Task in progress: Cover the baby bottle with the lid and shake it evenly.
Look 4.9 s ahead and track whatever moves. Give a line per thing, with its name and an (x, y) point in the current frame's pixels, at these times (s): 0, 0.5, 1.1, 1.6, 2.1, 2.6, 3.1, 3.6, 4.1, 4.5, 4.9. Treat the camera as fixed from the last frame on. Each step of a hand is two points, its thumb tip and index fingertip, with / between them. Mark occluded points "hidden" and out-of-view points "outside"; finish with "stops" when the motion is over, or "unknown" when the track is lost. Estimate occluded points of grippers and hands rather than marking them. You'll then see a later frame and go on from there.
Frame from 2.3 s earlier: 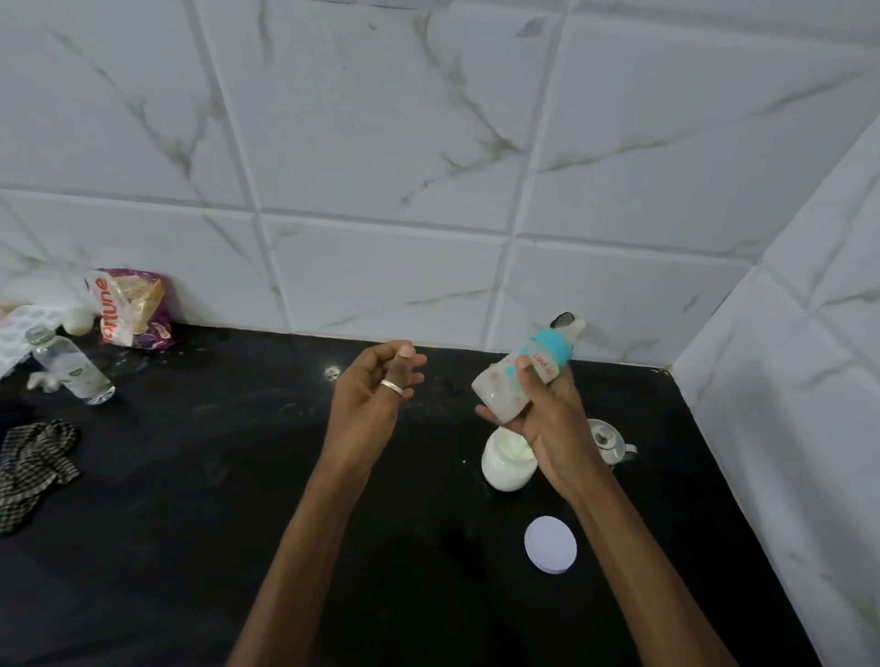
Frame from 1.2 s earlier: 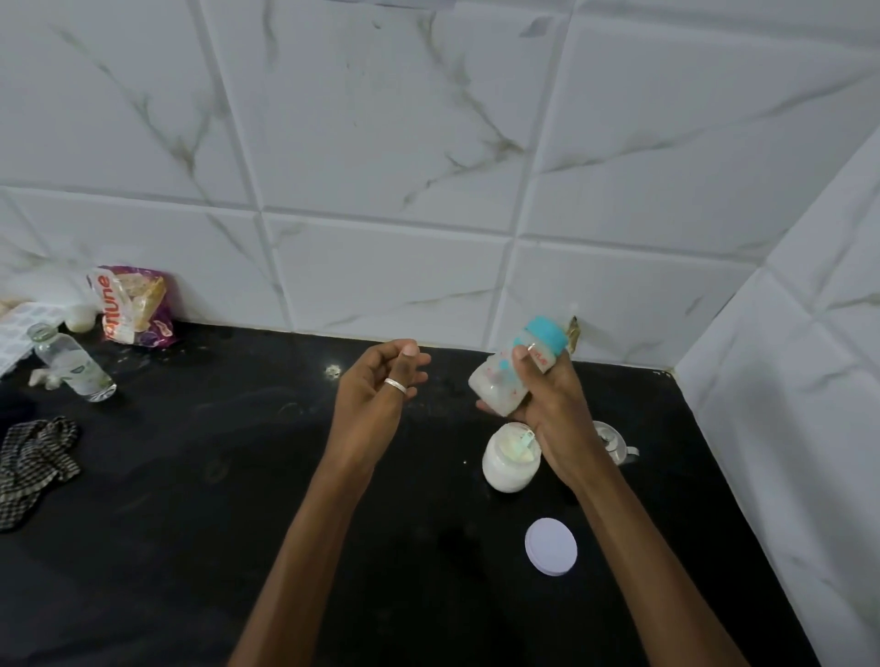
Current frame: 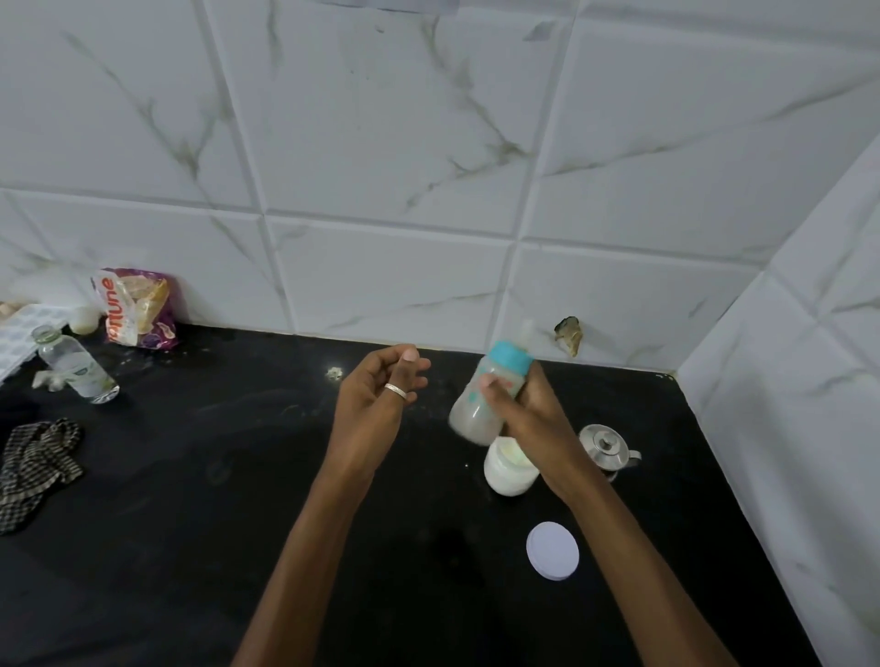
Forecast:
baby bottle with blue collar: (490, 393) (526, 367) (501, 382) (519, 366) (517, 371) (494, 392) (500, 381) (475, 400) (436, 422) (421, 439) (421, 430)
left hand: (408, 352)/(416, 351) (407, 348)/(415, 347) (407, 346)/(414, 344) (410, 348)/(418, 346) (413, 348)/(421, 347) (416, 350)/(424, 347) (409, 350)/(415, 348) (413, 369)/(417, 360) (424, 434)/(424, 395) (415, 453)/(416, 412) (418, 443)/(418, 406)
right hand: (483, 374)/(490, 362) (518, 349)/(520, 343) (502, 363)/(498, 353) (519, 348)/(509, 342) (520, 348)/(514, 344) (495, 368)/(493, 357) (492, 362)/(498, 351) (458, 396)/(474, 367) (415, 434)/(443, 393) (407, 452)/(424, 417) (413, 443)/(421, 415)

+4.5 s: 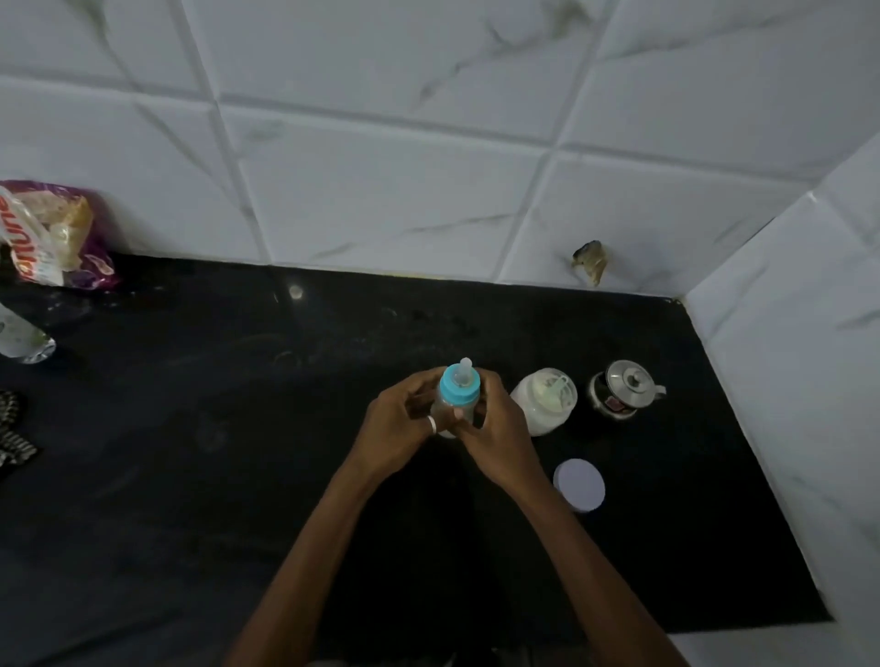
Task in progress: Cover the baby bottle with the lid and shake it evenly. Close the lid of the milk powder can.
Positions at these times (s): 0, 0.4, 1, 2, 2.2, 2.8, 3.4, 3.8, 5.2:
baby bottle with blue collar: (458, 396) (447, 380) (447, 389) stops
clear jar of milk powder: (543, 402) (543, 402) (543, 402) (543, 402) (543, 402) (543, 402) (543, 402) (543, 402) (578, 353)
round lavender jar lid: (579, 485) (579, 485) (579, 485) (579, 485) (579, 485) (579, 485) (579, 485) (571, 486) (665, 393)
left hand: (458, 415)/(452, 368) (448, 396)/(444, 355) (444, 415)/(421, 367) (536, 501)/(497, 462) (545, 509)/(505, 468) (541, 484)/(510, 444) (541, 459)/(501, 398) (555, 447)/(509, 376) (612, 392)/(554, 333)
right hand: (444, 412)/(461, 373) (438, 394)/(446, 364) (442, 410)/(471, 365) (617, 469)/(613, 444) (632, 479)/(628, 451) (592, 501)/(606, 450) (569, 509)/(580, 451) (570, 510)/(569, 449) (654, 417)/(674, 366)

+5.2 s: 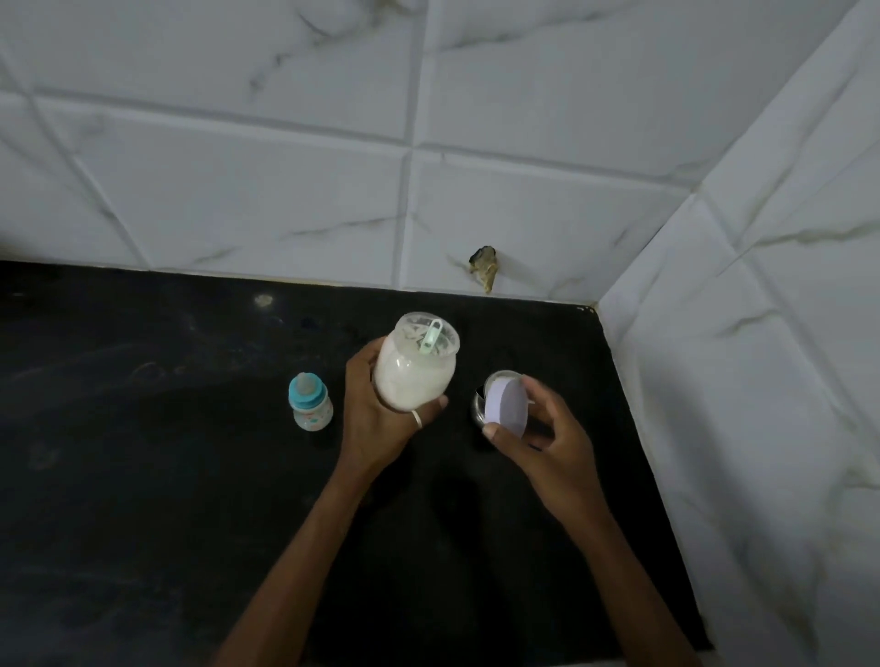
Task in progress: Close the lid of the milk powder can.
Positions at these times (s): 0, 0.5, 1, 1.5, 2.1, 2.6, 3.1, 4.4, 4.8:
clear jar of milk powder: (415, 363) (447, 317) (447, 315) (447, 323) (429, 329) (462, 330) (465, 329) (434, 295) (460, 305)
round lavender jar lid: (506, 406) (525, 211) (481, 252) (475, 269) (450, 258) (477, 258) (487, 233) (465, 218) (479, 223)
left hand: (447, 405)/(389, 341) (490, 365)/(412, 281) (499, 362)/(412, 278) (493, 367)/(412, 280) (490, 362)/(406, 277) (493, 370)/(449, 278) (482, 354)/(491, 291) (496, 340)/(407, 242) (493, 345)/(444, 257)
right hand: (486, 432)/(518, 376) (538, 265)/(528, 155) (518, 306)/(432, 224) (503, 317)/(426, 239) (410, 271)/(439, 200) (474, 292)/(450, 213) (528, 246)/(456, 196) (443, 235)/(474, 189) (515, 209)/(491, 152)

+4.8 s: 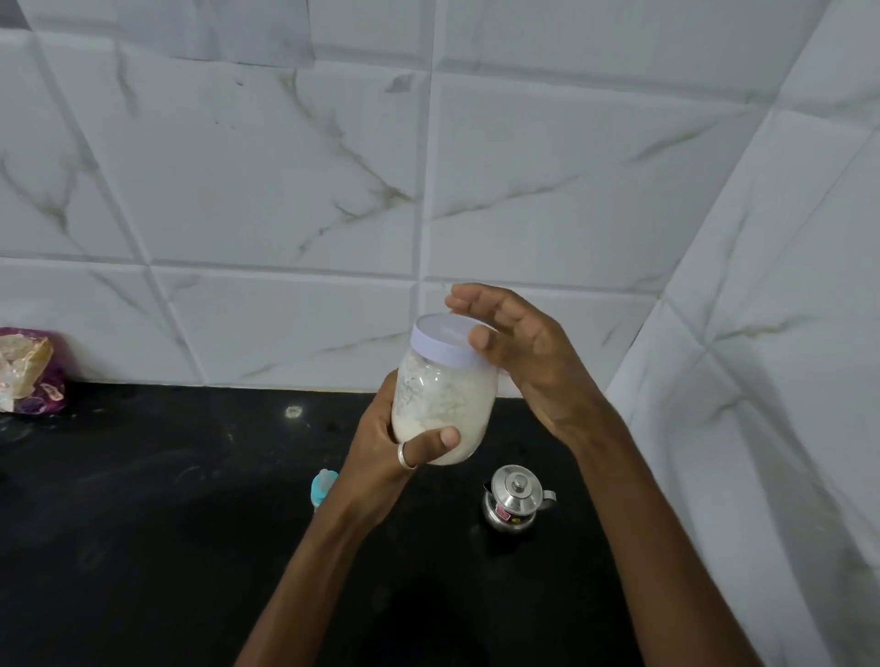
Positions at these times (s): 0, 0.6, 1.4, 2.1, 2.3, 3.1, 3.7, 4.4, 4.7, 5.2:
clear jar of milk powder: (444, 399) (442, 395) (452, 408) (442, 382) (437, 389) (435, 384) (435, 395) (427, 404) (429, 411) (427, 424)
round lavender jar lid: (452, 338) (460, 339) (458, 345) (463, 333) (443, 330) (450, 334) (455, 349) (448, 356) (441, 360) (436, 369)
left hand: (465, 427)/(434, 364) (478, 427)/(430, 359) (458, 423)/(458, 383) (484, 419)/(415, 345) (455, 409)/(431, 358) (466, 420)/(416, 346) (464, 431)/(413, 354) (457, 435)/(413, 357) (462, 439)/(419, 360) (473, 450)/(430, 373)
right hand: (468, 330)/(456, 293) (441, 340)/(443, 325) (479, 318)/(457, 293) (459, 322)/(455, 308) (483, 317)/(473, 289) (450, 348)/(457, 290) (453, 376)/(408, 335) (421, 390)/(379, 309) (412, 372)/(417, 333) (418, 360)/(430, 341)

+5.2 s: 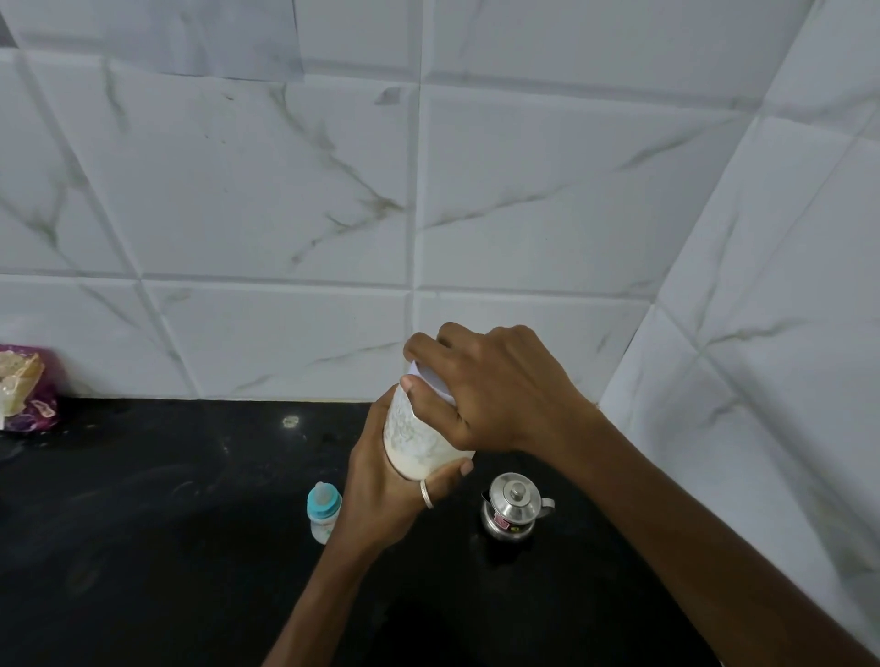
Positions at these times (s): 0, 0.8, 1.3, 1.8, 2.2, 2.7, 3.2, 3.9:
clear jar of milk powder: (421, 436) (441, 422) (462, 438) (443, 417) (448, 427) (432, 482) (427, 504) (428, 517)
round lavender jar lid: (429, 381) (456, 379) (467, 382) (452, 374) (450, 384) (434, 450) (429, 486) (430, 497)
left hand: (468, 461)/(423, 384) (475, 453)/(411, 383) (450, 475)/(430, 406) (468, 456)/(415, 394) (418, 429)/(407, 391) (413, 489)/(405, 449) (405, 530)/(403, 482) (405, 543)/(398, 492)
right hand: (410, 372)/(423, 352) (406, 439)/(469, 389) (475, 438)/(465, 391) (460, 435)/(462, 406) (463, 430)/(460, 400) (427, 508)/(440, 450) (413, 531)/(436, 472) (412, 547)/(447, 484)

